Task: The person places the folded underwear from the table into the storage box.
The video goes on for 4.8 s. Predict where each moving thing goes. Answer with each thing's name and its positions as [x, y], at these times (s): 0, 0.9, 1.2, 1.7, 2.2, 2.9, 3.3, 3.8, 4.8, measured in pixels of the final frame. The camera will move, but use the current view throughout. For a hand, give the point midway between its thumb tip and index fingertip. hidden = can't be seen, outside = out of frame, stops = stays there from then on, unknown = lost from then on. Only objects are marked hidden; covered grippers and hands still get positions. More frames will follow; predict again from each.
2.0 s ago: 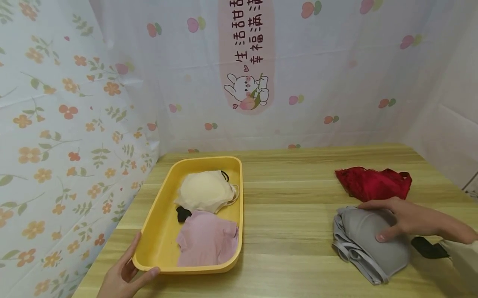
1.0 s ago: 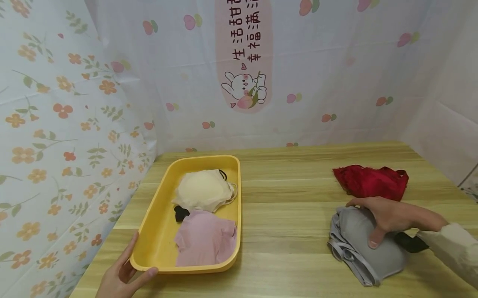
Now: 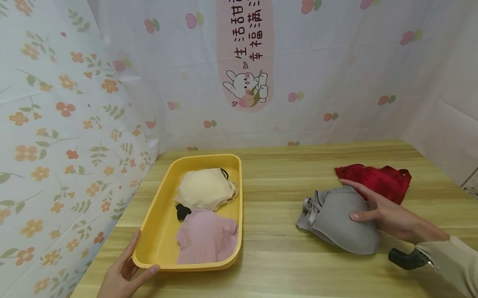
gray folded bra: [341, 219] [317, 205] [301, 192] [268, 181] [228, 195] [203, 227] [202, 233] stops
right hand: [349, 198] [325, 190] [310, 179] [275, 168] [236, 183] [207, 216] [206, 229] [209, 229] [252, 186]

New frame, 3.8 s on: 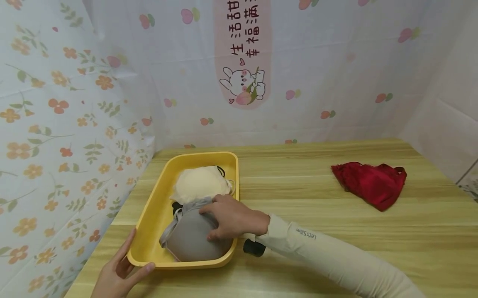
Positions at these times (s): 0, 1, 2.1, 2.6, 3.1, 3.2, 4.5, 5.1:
red folded bra: [372, 183] [372, 183] [372, 183] [372, 183] [368, 184] [368, 184] hidden [360, 181]
right hand: [205, 227] [248, 184] [349, 168] [371, 166] [377, 174] [377, 175] unknown

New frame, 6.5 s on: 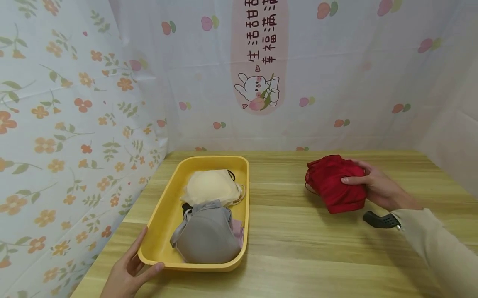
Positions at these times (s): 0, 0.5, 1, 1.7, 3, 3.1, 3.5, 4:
red folded bra: [336, 183] [310, 183] [289, 177] [271, 175] [222, 175] [219, 172] [206, 176] hidden
right hand: [346, 170] [318, 170] [298, 162] [279, 159] [227, 157] [225, 155] [215, 161] unknown

